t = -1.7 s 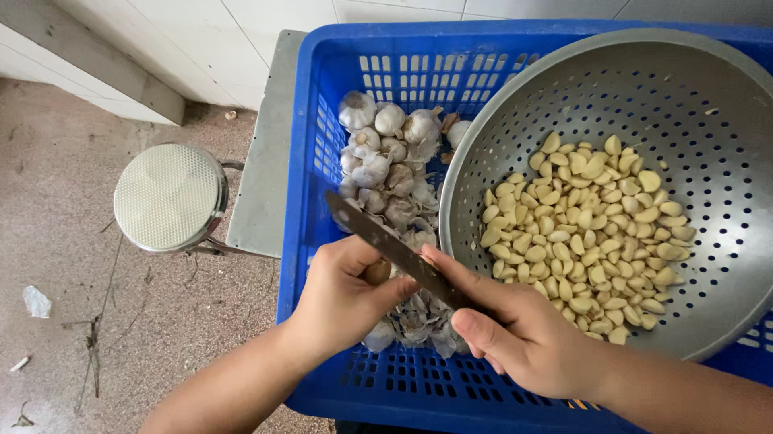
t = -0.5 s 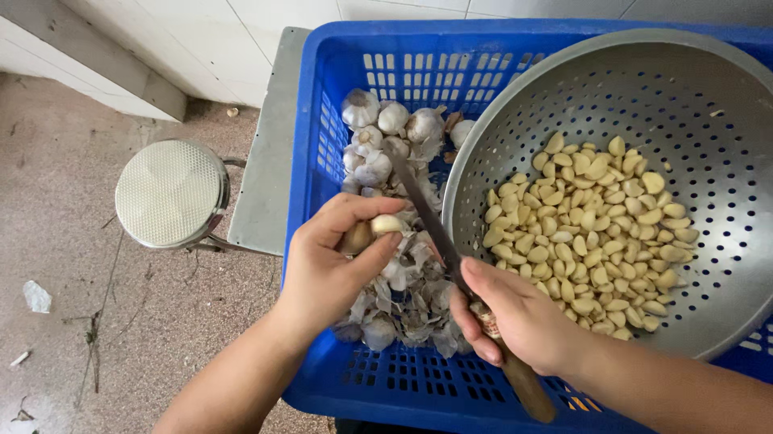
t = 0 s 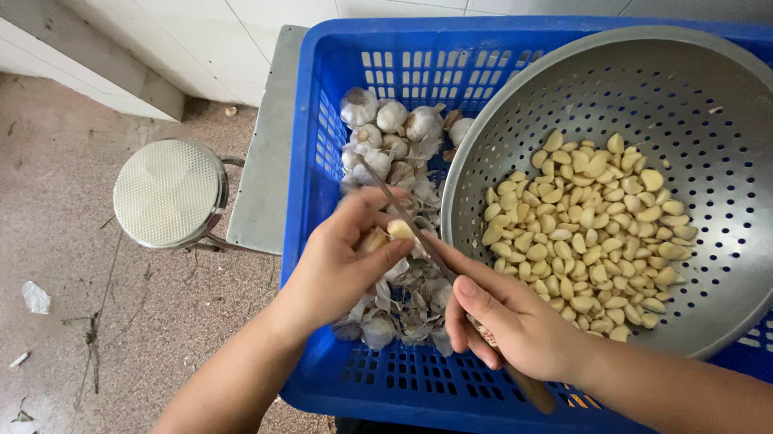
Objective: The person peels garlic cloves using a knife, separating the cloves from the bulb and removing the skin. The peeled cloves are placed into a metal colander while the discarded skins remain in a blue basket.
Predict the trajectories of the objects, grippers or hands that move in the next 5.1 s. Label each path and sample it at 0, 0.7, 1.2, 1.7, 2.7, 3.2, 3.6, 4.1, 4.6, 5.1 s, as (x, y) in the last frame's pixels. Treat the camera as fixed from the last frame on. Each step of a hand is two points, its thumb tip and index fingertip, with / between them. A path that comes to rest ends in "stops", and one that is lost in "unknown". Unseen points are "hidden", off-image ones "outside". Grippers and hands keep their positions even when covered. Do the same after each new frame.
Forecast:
wooden-handled knife: (457, 285) (459, 291) (467, 263) (455, 288) (462, 263) (462, 275) (458, 280) (487, 237) (464, 274) (479, 248)
small garlic clove: (400, 230) (421, 242) (407, 229) (378, 204) (421, 245) (412, 235) (425, 258) (411, 233) (427, 241) (424, 250)
plump double garlic clove: (371, 241) hidden hidden (348, 224) (379, 250) (384, 256) (387, 260) (375, 262) hidden hidden
left hand: (402, 250)/(397, 205) (410, 259)/(414, 240) (396, 247)/(403, 218) (375, 216)/(382, 193) (419, 256)/(411, 245) (411, 247)/(406, 234) (427, 275)/(417, 254) (396, 235)/(422, 225) (408, 241)/(432, 234) (406, 249)/(429, 251)
right hand: (466, 281)/(427, 243) (465, 283)/(434, 238) (476, 252)/(440, 227) (458, 268)/(428, 241) (482, 256)/(434, 260) (474, 278)/(429, 237) (473, 283)/(435, 245) (507, 242)/(460, 216) (476, 276)/(443, 227) (496, 232)/(448, 230)

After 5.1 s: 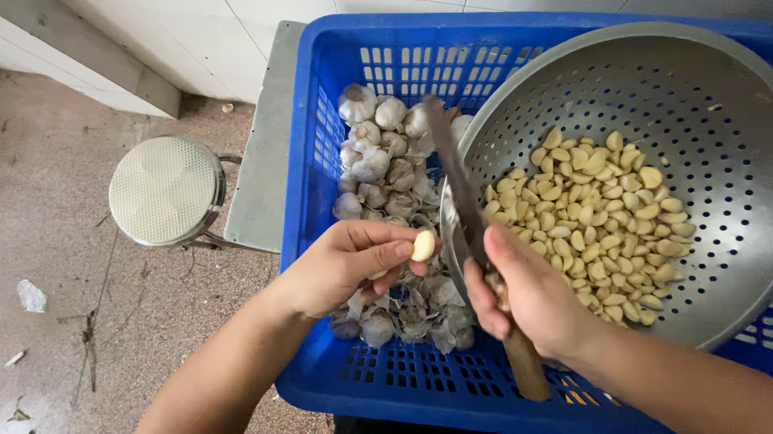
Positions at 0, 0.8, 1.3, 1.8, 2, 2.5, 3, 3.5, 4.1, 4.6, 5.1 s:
wooden-handled knife: (478, 245) (440, 310) (466, 282) (458, 285) (459, 293) (461, 286) (466, 270) (451, 294) (459, 281) (452, 283) (475, 273)
plump double garlic clove: hidden (394, 230) (405, 236) (423, 242) (424, 250) (429, 262) (422, 258) (385, 218) (406, 245) (412, 246) (418, 247)
left hand: (405, 245)/(429, 247) (391, 245)/(406, 213) (406, 237)/(405, 214) (416, 274)/(416, 242) (418, 285)/(413, 250) (424, 278)/(426, 252) (431, 273)/(420, 236) (388, 246)/(393, 186) (413, 260)/(413, 227) (418, 267)/(419, 231) (412, 268)/(417, 231)
right hand: (495, 229)/(448, 227) (428, 296)/(419, 272) (456, 262)/(433, 237) (450, 301)/(440, 234) (449, 314)/(436, 234) (484, 271)/(441, 261) (492, 260)/(438, 257) (445, 265)/(437, 303) (476, 287)/(443, 233) (464, 302)/(437, 242) (489, 271)/(454, 229)

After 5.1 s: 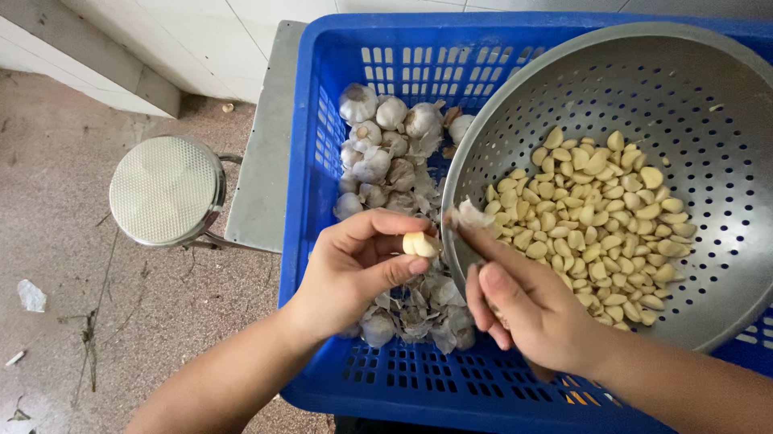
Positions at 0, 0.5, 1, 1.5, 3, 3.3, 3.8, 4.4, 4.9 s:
wooden-handled knife: (476, 271) (457, 298) (476, 263) (464, 281) (471, 270) (507, 228) (468, 296) (455, 315) (458, 320)
plump double garlic clove: (419, 245) (423, 246) (425, 247) (418, 243) (417, 253) (378, 220) (364, 203) (411, 254) (402, 235)
left hand: (414, 266)/(419, 229) (414, 266)/(415, 231) (410, 256)/(420, 217) (415, 253)/(405, 233) (426, 275)/(434, 243) (376, 235)/(396, 194) (363, 214)/(367, 183) (405, 260)/(416, 231) (396, 231)/(403, 215)
right hand: (491, 269)/(455, 227) (468, 308)/(437, 239) (510, 261)/(440, 258) (481, 289)/(440, 236) (500, 274)/(446, 242) (533, 221)/(502, 281) (464, 290)/(426, 248) (438, 338)/(423, 255) (454, 342)/(413, 292)

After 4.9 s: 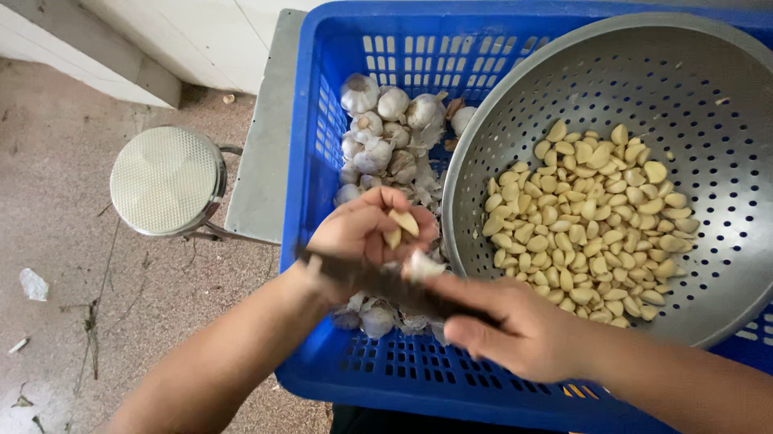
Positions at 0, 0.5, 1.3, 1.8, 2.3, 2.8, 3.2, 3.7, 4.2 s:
wooden-handled knife: (454, 311) (489, 355) (466, 267) (459, 270) (438, 280) (442, 285) (408, 255) (426, 245) (420, 194)
garlic bulb: hidden hidden (425, 262) (401, 245) (406, 247) (407, 242) (394, 217) (366, 205) (394, 229)
left hand: (394, 223)/(401, 207) (413, 204)/(419, 192) (414, 290)/(428, 237) (397, 269)/(392, 219) (382, 253)/(407, 227) (400, 290)/(420, 226) (391, 232)/(396, 193) (356, 213)/(371, 174) (378, 211)/(382, 190)
right hand: (450, 332)/(410, 284) (452, 349)/(401, 323) (439, 280)/(428, 243) (453, 258)/(436, 230) (442, 290)/(427, 231) (433, 302)/(430, 221) (407, 264)/(418, 199) (418, 214)/(405, 207) (402, 227)/(390, 197)

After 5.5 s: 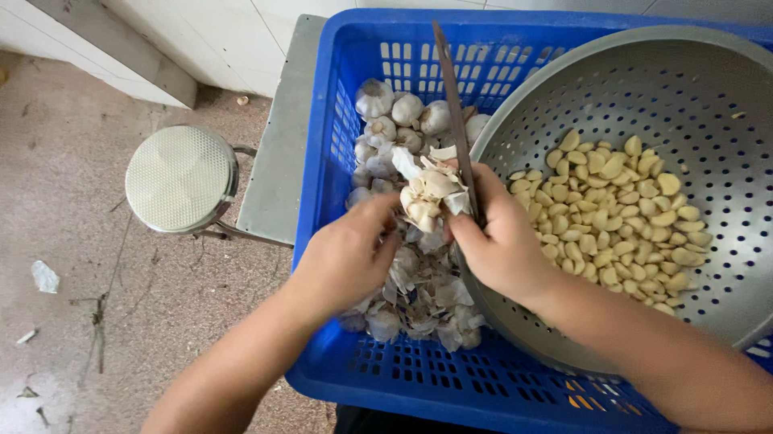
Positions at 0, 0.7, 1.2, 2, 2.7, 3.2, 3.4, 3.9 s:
wooden-handled knife: (467, 181) (447, 205) (467, 180) (455, 197) (433, 224) (435, 249) (433, 249) (434, 220)
garlic bulb: (430, 197) (410, 239) (426, 228) (420, 224) hidden hidden hidden hidden
pale garlic clove: hidden hidden hidden hidden (376, 202) (397, 211) (397, 214) (381, 211)
left hand: (400, 234)/(402, 191) (425, 260)/(422, 203) (397, 231)/(405, 201) (403, 243)/(403, 200) (378, 215)/(374, 181) (390, 233)/(386, 209) (388, 237)/(388, 210) (384, 218)/(380, 204)
right hand: (450, 216)/(440, 181) (427, 233)/(415, 215) (448, 207)/(426, 234) (418, 243)/(424, 207) (429, 225)/(426, 171) (410, 267)/(409, 201) (408, 267)/(407, 211) (464, 213)/(416, 219)

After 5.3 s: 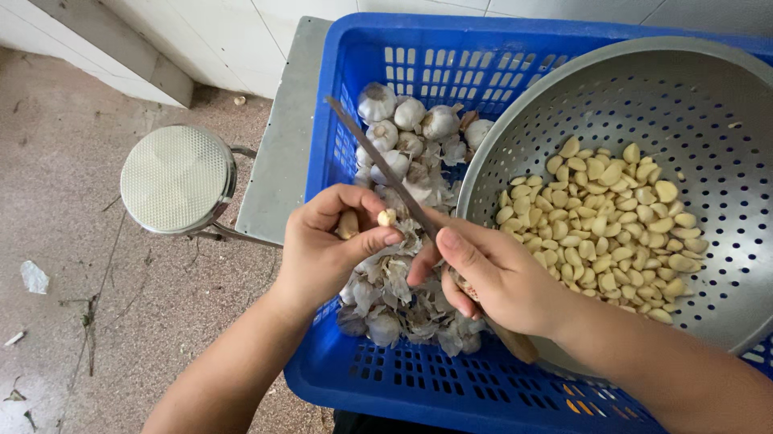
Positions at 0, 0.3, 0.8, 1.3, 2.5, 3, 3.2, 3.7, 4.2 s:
wooden-handled knife: (432, 231) (420, 250) (414, 253) (414, 257) (416, 249) (428, 247) (430, 258) (451, 219) (445, 245)
pale garlic clove: (386, 218) (393, 226) (391, 240) (389, 239) (375, 228) (389, 219) (395, 216) (395, 220) (490, 224)
tan garlic clove: (348, 224) (353, 229) (366, 239) (362, 237) (353, 232) (355, 229) (356, 228) (359, 224) (448, 236)
left hand: (393, 235)/(380, 213) (401, 239)/(383, 222) (399, 256)/(388, 234) (403, 256)/(388, 223) (380, 240)/(378, 217) (374, 226)/(386, 192) (379, 225)/(387, 210) (385, 226)/(386, 205) (483, 237)/(480, 208)
right hand: (450, 233)/(405, 208) (437, 258)/(404, 210) (436, 263)/(391, 227) (433, 270)/(404, 211) (428, 274)/(401, 222) (434, 270)/(412, 209) (419, 278)/(407, 205) (464, 215)/(432, 191) (427, 247)/(425, 252)

